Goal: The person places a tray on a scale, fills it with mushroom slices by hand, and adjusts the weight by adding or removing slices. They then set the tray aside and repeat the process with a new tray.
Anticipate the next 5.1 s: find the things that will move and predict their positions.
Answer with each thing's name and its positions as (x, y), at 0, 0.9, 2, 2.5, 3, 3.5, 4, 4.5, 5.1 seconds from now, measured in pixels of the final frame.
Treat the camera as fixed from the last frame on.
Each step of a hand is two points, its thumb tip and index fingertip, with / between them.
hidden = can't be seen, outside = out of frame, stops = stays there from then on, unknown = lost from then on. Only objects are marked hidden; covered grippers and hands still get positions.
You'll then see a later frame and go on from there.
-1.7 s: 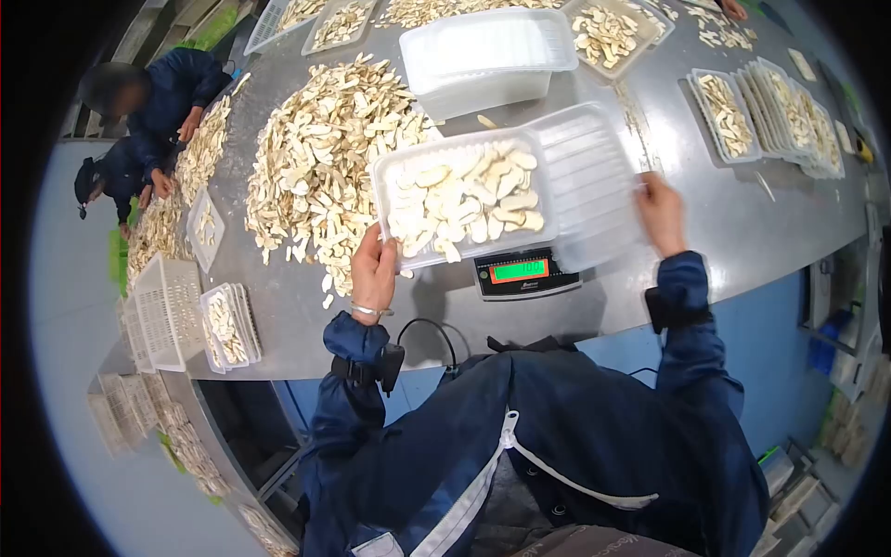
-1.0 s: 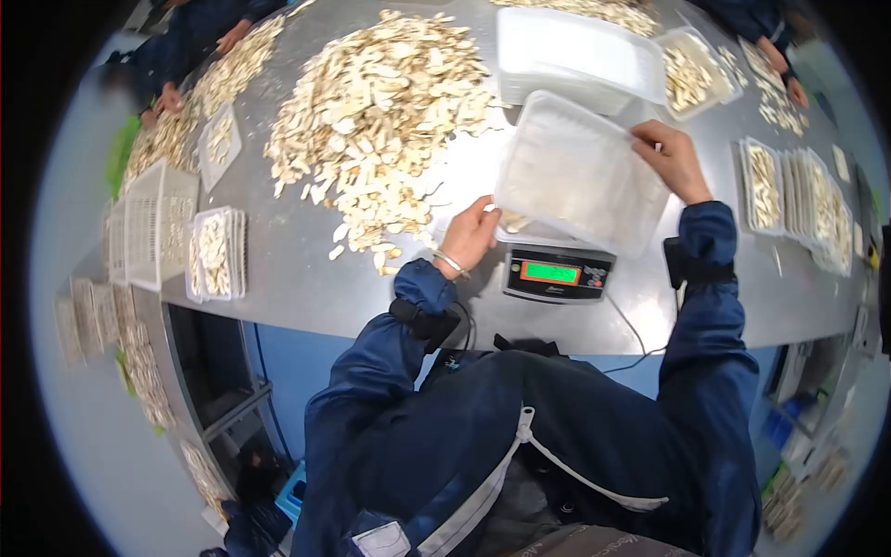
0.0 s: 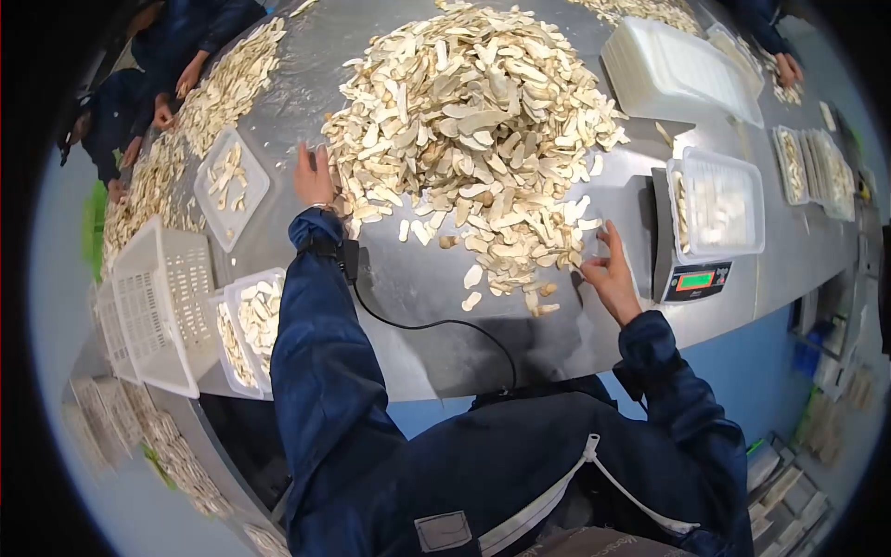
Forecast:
large handful of mushroom slices: hidden (473, 230) (736, 200) (732, 215) stops
left hand: (325, 148)/(307, 143) (471, 219)/(450, 189) (749, 190)/(754, 176) (641, 191)/(634, 162) (547, 273)/(521, 251) (719, 234)/(732, 192) (701, 207)/(698, 196) (631, 188)/(614, 166) (679, 230)/(681, 214)
right hand: (582, 268)/(608, 224) (495, 249)/(501, 197) (769, 220)/(768, 189) (799, 267)/(791, 248) (671, 326)/(668, 306) (749, 230)/(756, 201) (748, 212)/(750, 204) (742, 230)/(736, 207) (791, 232)/(787, 226)

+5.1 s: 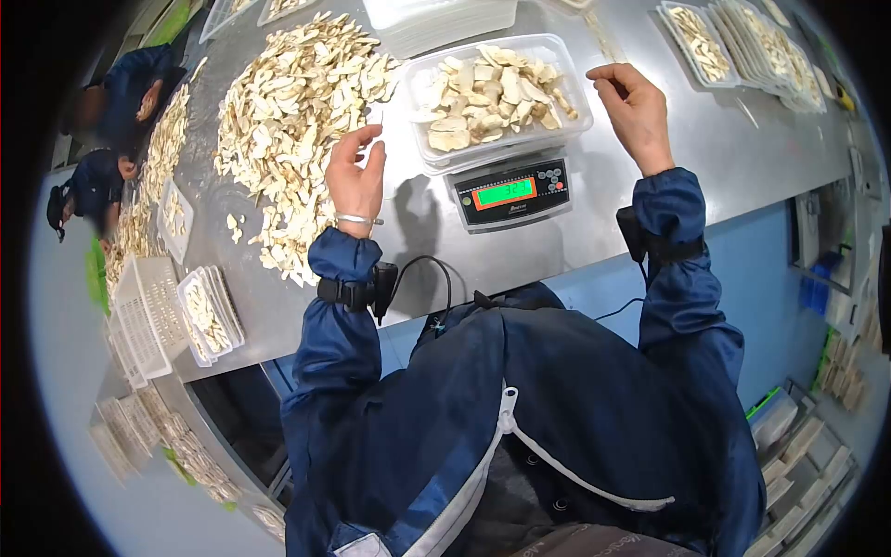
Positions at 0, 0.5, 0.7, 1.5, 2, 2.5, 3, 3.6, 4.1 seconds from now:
small handful of mushroom slices: hidden hidden hidden (427, 142) (353, 183) hidden hidden hidden hidden
left hand: (379, 147)/(379, 131) (416, 117)/(426, 105) (423, 116)/(431, 108) (402, 115)/(434, 119) (321, 166)/(355, 149) (259, 198)/(257, 189) (453, 153)/(450, 128) (489, 131)/(489, 118) (307, 154)/(299, 150)
right hand: (600, 81)/(592, 75) (504, 85)/(486, 57) (508, 80)/(495, 63) (526, 52)/(513, 44) (510, 58)/(495, 48) (632, 115)/(621, 107) (530, 129)/(526, 95) (574, 107)/(564, 88) (635, 148)/(632, 133)

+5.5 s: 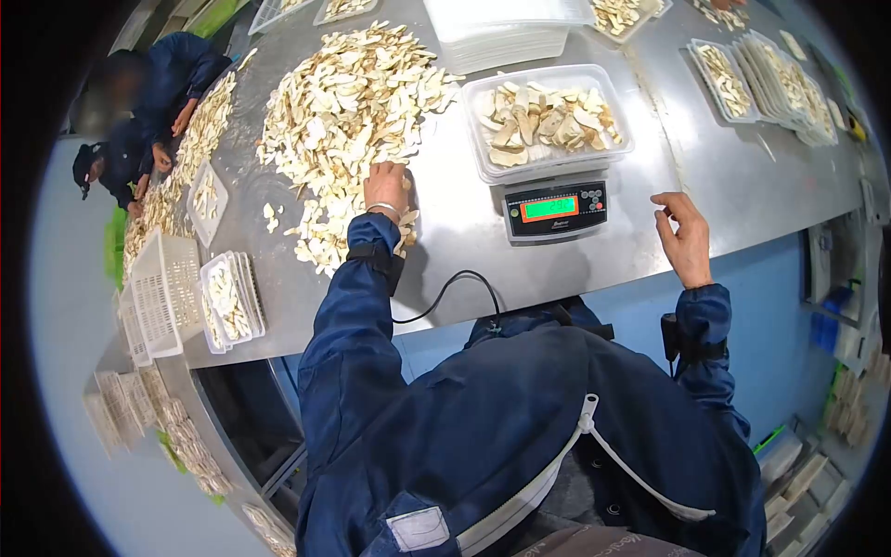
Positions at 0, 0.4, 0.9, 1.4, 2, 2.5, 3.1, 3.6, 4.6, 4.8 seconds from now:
left hand: (398, 185)/(403, 168) (399, 190)/(400, 181) (443, 131)/(432, 124) (418, 180)/(413, 176) (430, 132)/(421, 126) (435, 145)/(427, 147) (403, 164)/(404, 156) (414, 139)/(411, 127) (617, 138)/(608, 135) (625, 131)/(617, 131)
right hand: (662, 213)/(658, 201) (666, 219)/(662, 207) (662, 219)/(657, 207) (670, 225)/(666, 213) (668, 223)/(664, 211) (674, 224)/(671, 213) (677, 232)/(674, 221) (651, 162)/(645, 149) (665, 137)/(661, 132) (669, 138)/(665, 134)

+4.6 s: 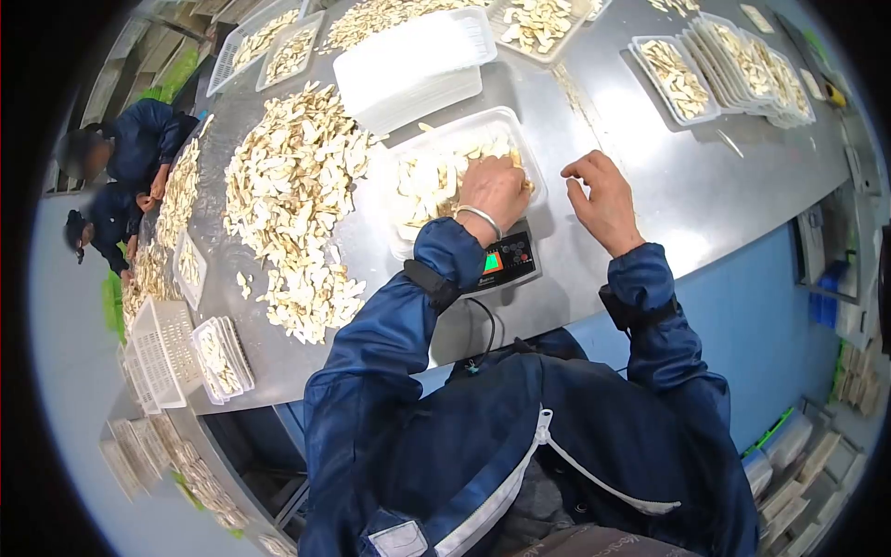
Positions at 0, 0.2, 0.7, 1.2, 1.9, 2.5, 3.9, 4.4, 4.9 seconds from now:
left hand: (525, 190)/(517, 188) (524, 188)/(515, 189) (317, 226)/(323, 219) (330, 240)/(337, 229) (347, 268)/(352, 256) (367, 261)/(373, 259) (436, 211)/(426, 195) (437, 181)/(424, 157) (427, 184)/(421, 177)
right hand: (576, 181)/(572, 176) (578, 184)/(574, 180) (592, 223)/(587, 218) (596, 229)/(592, 224) (590, 236)/(584, 229) (578, 228)/(573, 224) (476, 194)/(456, 178) (463, 185)/(453, 163) (476, 177)/(473, 164)

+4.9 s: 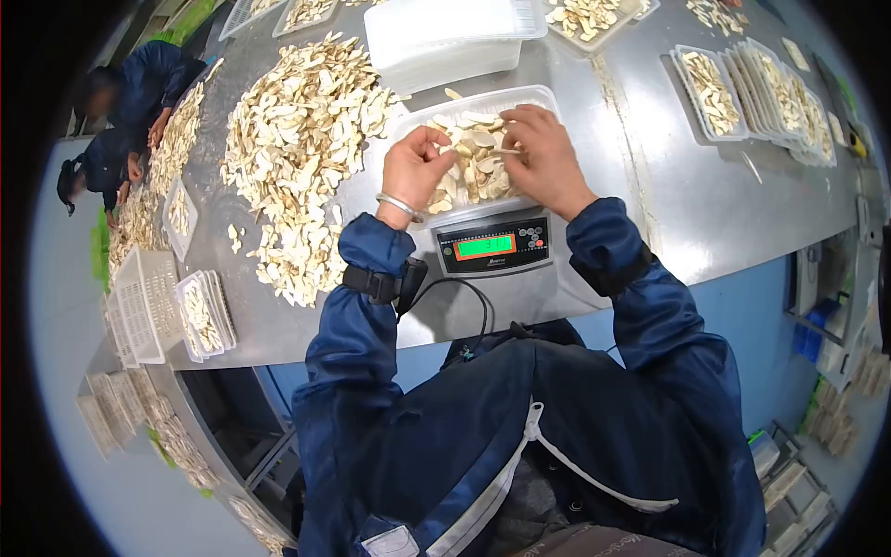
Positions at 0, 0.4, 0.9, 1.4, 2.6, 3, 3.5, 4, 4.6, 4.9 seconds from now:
few mushroom slices: (445, 148) (420, 138) (409, 223) (385, 200) (419, 151) (420, 153) hidden hidden hidden hidden
mushroom slice: hidden hidden hidden hidden hidden hidden hidden hidden (648, 119) (600, 51)
left hand: (454, 152)/(448, 144) (402, 132)/(411, 122) (396, 176)/(426, 169) (375, 171)/(398, 167) (422, 132)/(431, 110) (422, 150)/(430, 115) (431, 147)/(458, 111) (445, 99)/(478, 98) (374, 187)/(379, 178) (384, 207)/(385, 198)
right hand: (510, 154)/(509, 140) (482, 122)/(485, 117) (407, 200)/(409, 186) (536, 184)/(535, 172) (572, 160)/(567, 153) (573, 163)/(567, 154) (575, 163)/(569, 153) (535, 135)/(497, 154) (651, 96)/(636, 106) (601, 29)/(593, 43)

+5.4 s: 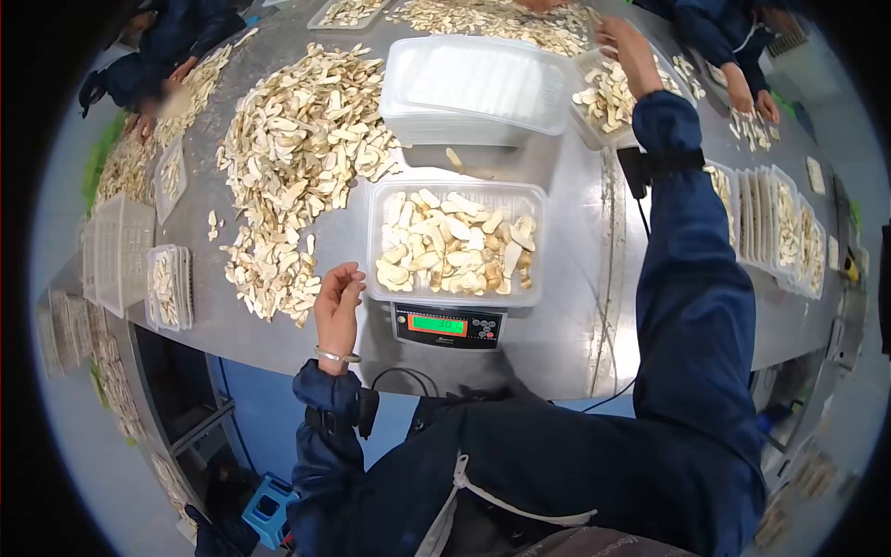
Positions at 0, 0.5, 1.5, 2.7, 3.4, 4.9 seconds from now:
clear plastic tray: (457, 242) (457, 242) (457, 242) (457, 242) (478, 266) (748, 241)
large handful of mushroom slices: (454, 245) (454, 245) (454, 245) (454, 245) (476, 269) (749, 242)
left hand: (355, 282)/(355, 266) (340, 275)/(345, 273) (364, 302)/(368, 292) (342, 267)/(350, 252) (380, 259)/(384, 231) (444, 294)/(469, 293)
right hand: (607, 23)/(597, 19) (614, 75)/(604, 67) (558, 31)/(562, 29) (580, 286)/(576, 275) (548, 294)/(546, 292) (625, 209)/(624, 195)

